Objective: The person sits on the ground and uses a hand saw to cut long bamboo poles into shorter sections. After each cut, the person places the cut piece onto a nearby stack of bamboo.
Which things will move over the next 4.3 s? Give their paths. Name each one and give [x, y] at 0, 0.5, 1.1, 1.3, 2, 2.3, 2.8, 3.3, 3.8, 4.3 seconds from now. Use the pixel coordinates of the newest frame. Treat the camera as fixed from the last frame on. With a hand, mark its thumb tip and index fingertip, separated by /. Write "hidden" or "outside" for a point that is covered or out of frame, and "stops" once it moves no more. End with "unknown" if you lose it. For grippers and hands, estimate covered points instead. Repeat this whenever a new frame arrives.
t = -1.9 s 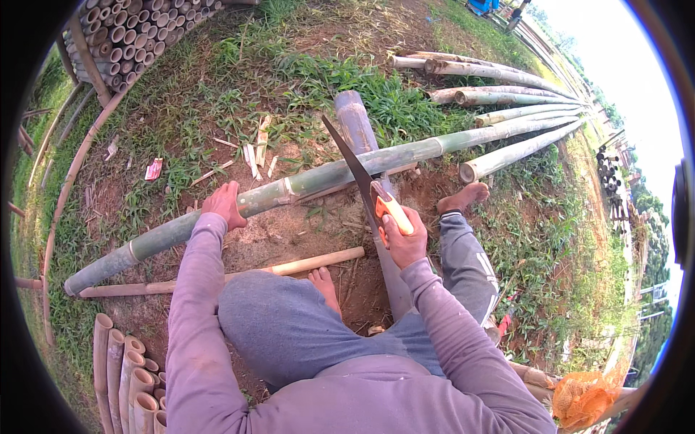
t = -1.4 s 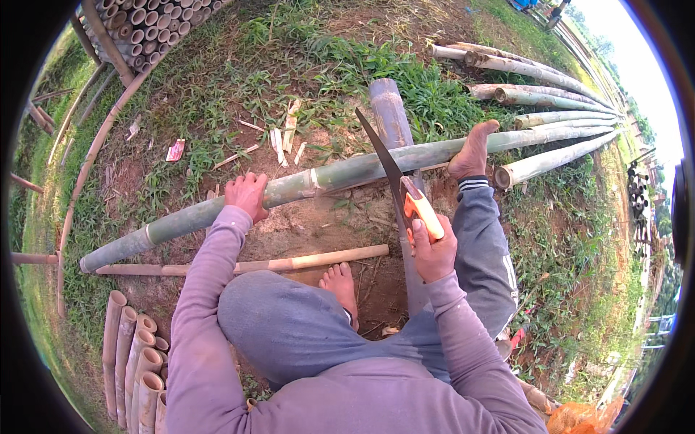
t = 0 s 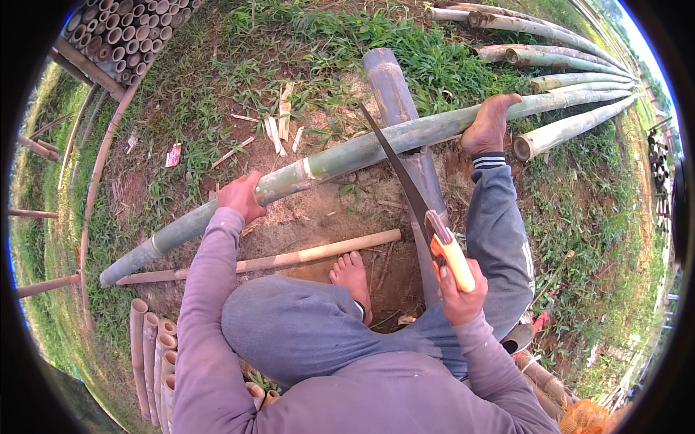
hand saw with orange handle: [421, 208] [410, 182] [423, 212] [415, 196] [396, 138] [434, 231] [390, 130] [408, 173] [424, 205] [428, 214]
right hand: [439, 263]/[444, 260] [431, 242]/[437, 238] [444, 266]/[448, 263] [437, 246]/[442, 245] [416, 184]/[421, 186] [451, 283]/[455, 280] [414, 157]/[426, 139] [442, 219]/[452, 194] [452, 259]/[466, 232] [453, 260]/[461, 236]

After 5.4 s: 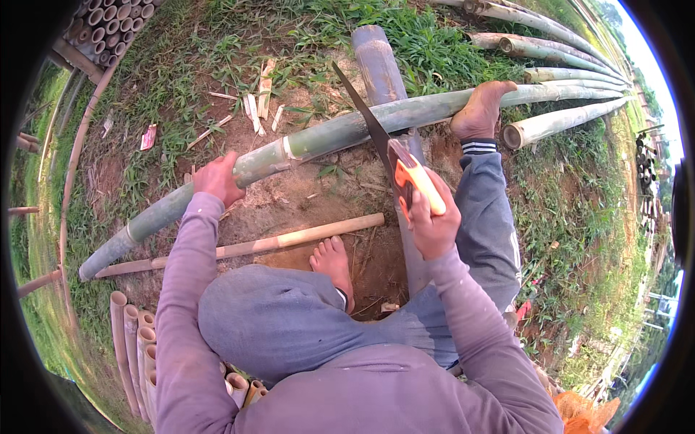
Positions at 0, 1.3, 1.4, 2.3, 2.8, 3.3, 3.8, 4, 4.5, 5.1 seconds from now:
hand saw with orange handle: [388, 150] [387, 147] [411, 204] [376, 118] [373, 110] [371, 105] [375, 111] [401, 189] [392, 167] [414, 211]
right hand: [414, 199]/[424, 178] [411, 196]/[421, 174] [435, 257]/[446, 231] [396, 160]/[405, 142] [392, 156]/[402, 139] [386, 138]/[394, 143] [392, 153]/[398, 156] [421, 235]/[427, 229] [413, 214]/[420, 215] [431, 260]/[437, 254]

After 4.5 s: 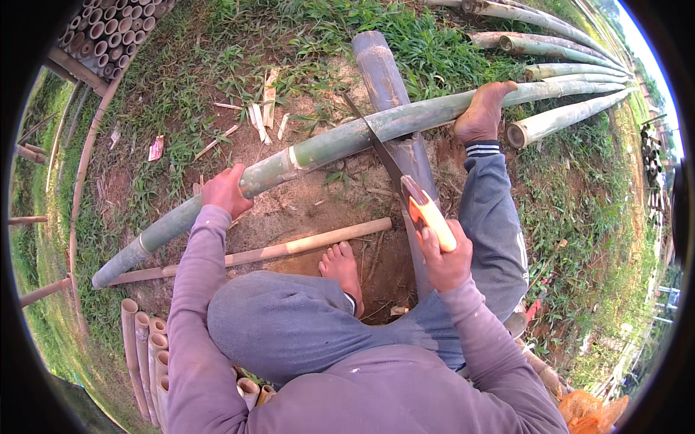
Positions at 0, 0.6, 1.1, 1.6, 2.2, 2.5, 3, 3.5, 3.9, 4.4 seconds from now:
hand saw with orange handle: [400, 179] [422, 222] [414, 210] [406, 194] [426, 239] [382, 130] [386, 138] [381, 147] [378, 196] [346, 168]
short green bamboo section: [225, 192] [229, 191] [229, 190] [230, 190] [234, 189] [241, 182] [251, 182] [253, 185] [228, 215] [188, 305]
left hand: [248, 198]/[240, 172] [248, 203]/[241, 175] [248, 204]/[242, 177] [249, 201]/[240, 176] [250, 199]/[243, 173] [252, 192]/[245, 165] [250, 197]/[244, 167] [247, 201]/[241, 169] [238, 230]/[228, 201] [198, 274]/[196, 279]
right hand: [421, 225]/[428, 226] [439, 270]/[445, 264] [428, 255]/[436, 250] [421, 239]/[430, 232] [437, 284]/[444, 276] [393, 174]/[405, 176] [389, 164]/[401, 168] [385, 180]/[398, 184] [386, 264]/[402, 233] [407, 189]/[393, 184]

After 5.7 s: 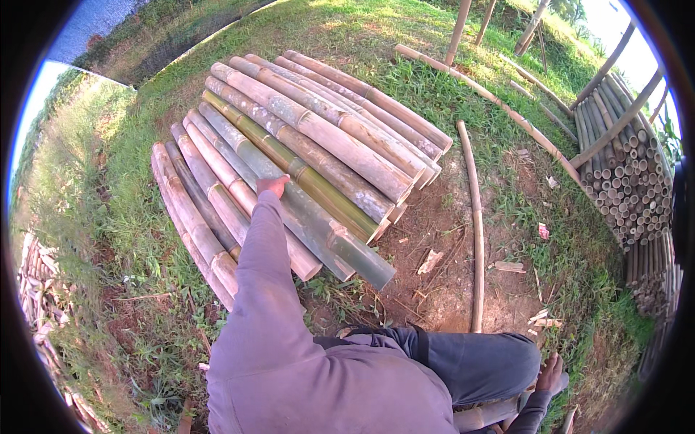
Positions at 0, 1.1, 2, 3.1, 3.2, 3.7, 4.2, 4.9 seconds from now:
hand saw with orange handle: hidden [478, 383] [465, 365] stops
short green bamboo section: [291, 195] [452, 212] stops
long green bamboo pole: outside outside outside [518, 377] [513, 375] [510, 384] stops
thin pale bamboo measuring stick: [478, 222] [478, 222] [478, 222] [478, 222] [478, 222] [444, 242] [456, 212] [508, 267]
left hand: [287, 173]/[269, 177] [398, 282]/[417, 251] [506, 417]/[521, 412] [455, 281]/[477, 272] [449, 297]/[473, 293] [454, 286]/[461, 282] [474, 266]/[481, 260] [513, 315]/[518, 309]
right hand: [555, 354]/[551, 353] [455, 395]/[457, 398] [453, 402]/[450, 401] [540, 324]/[529, 317] [531, 321]/[520, 314] [452, 363]/[466, 359] [455, 361]/[466, 354] [509, 406]/[520, 403]

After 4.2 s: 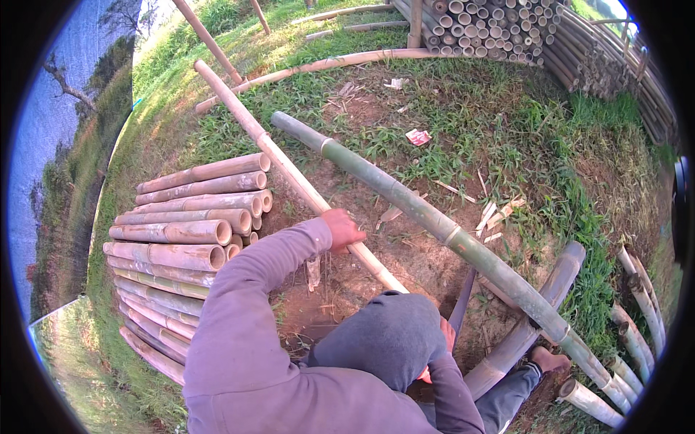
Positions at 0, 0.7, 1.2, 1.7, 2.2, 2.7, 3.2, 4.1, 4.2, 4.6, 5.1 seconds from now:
hand saw with orange handle: [462, 304] [462, 304] [462, 304] [462, 304] [420, 308] [442, 407] [493, 334] [487, 336] [479, 348] [509, 318] [523, 322]
long green bamboo pole: [451, 234] [451, 234] [451, 234] [451, 234] [451, 234] [451, 234] [451, 234] [451, 234] [451, 234] [451, 234] [527, 297]
thin pale bamboo measuring stick: [315, 203] [393, 209] [406, 207] [460, 231] [470, 241] [475, 244] [475, 245] [478, 248] [478, 249] [413, 257] [405, 267]
left hand: [344, 248]/[348, 237] [431, 257]/[432, 246] [424, 241]/[425, 229] [476, 275]/[491, 255] [484, 266]/[492, 255] [483, 262]/[490, 251] [482, 262]/[489, 249] [483, 263]/[490, 251] [482, 263]/[490, 252] [429, 288]/[442, 279] [439, 246]/[464, 222]
right hand: [424, 328]/[432, 313] [513, 340]/[528, 326] [513, 316]/[523, 305] [519, 298]/[531, 288] [408, 359]/[412, 354] outside [496, 388]/[515, 386] [494, 380]/[514, 378] [489, 385]/[509, 383] [505, 364]/[522, 363] [514, 361]/[529, 360]

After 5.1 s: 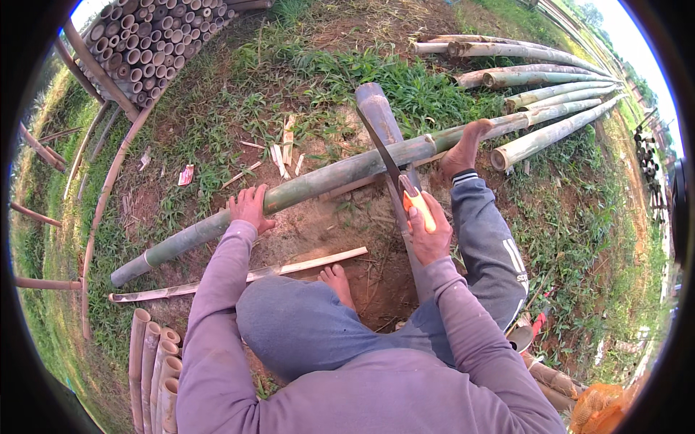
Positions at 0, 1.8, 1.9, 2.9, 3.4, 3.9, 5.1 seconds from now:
hand saw with orange handle: [397, 176] [388, 171] [387, 164] [384, 148] [387, 166] [397, 185] [385, 140]
left hand: [270, 221]/[262, 187] [267, 227]/[260, 197] [265, 231]/[257, 198] [335, 194]/[326, 173] [328, 197]/[320, 176] [329, 198]/[319, 177] [332, 192]/[323, 171]
right hand: [409, 210]/[421, 194] [414, 220]/[427, 201] [402, 200]/[416, 181] [403, 171]/[410, 174] [409, 200]/[415, 202] [421, 229]/[426, 229] [398, 168]/[407, 170]

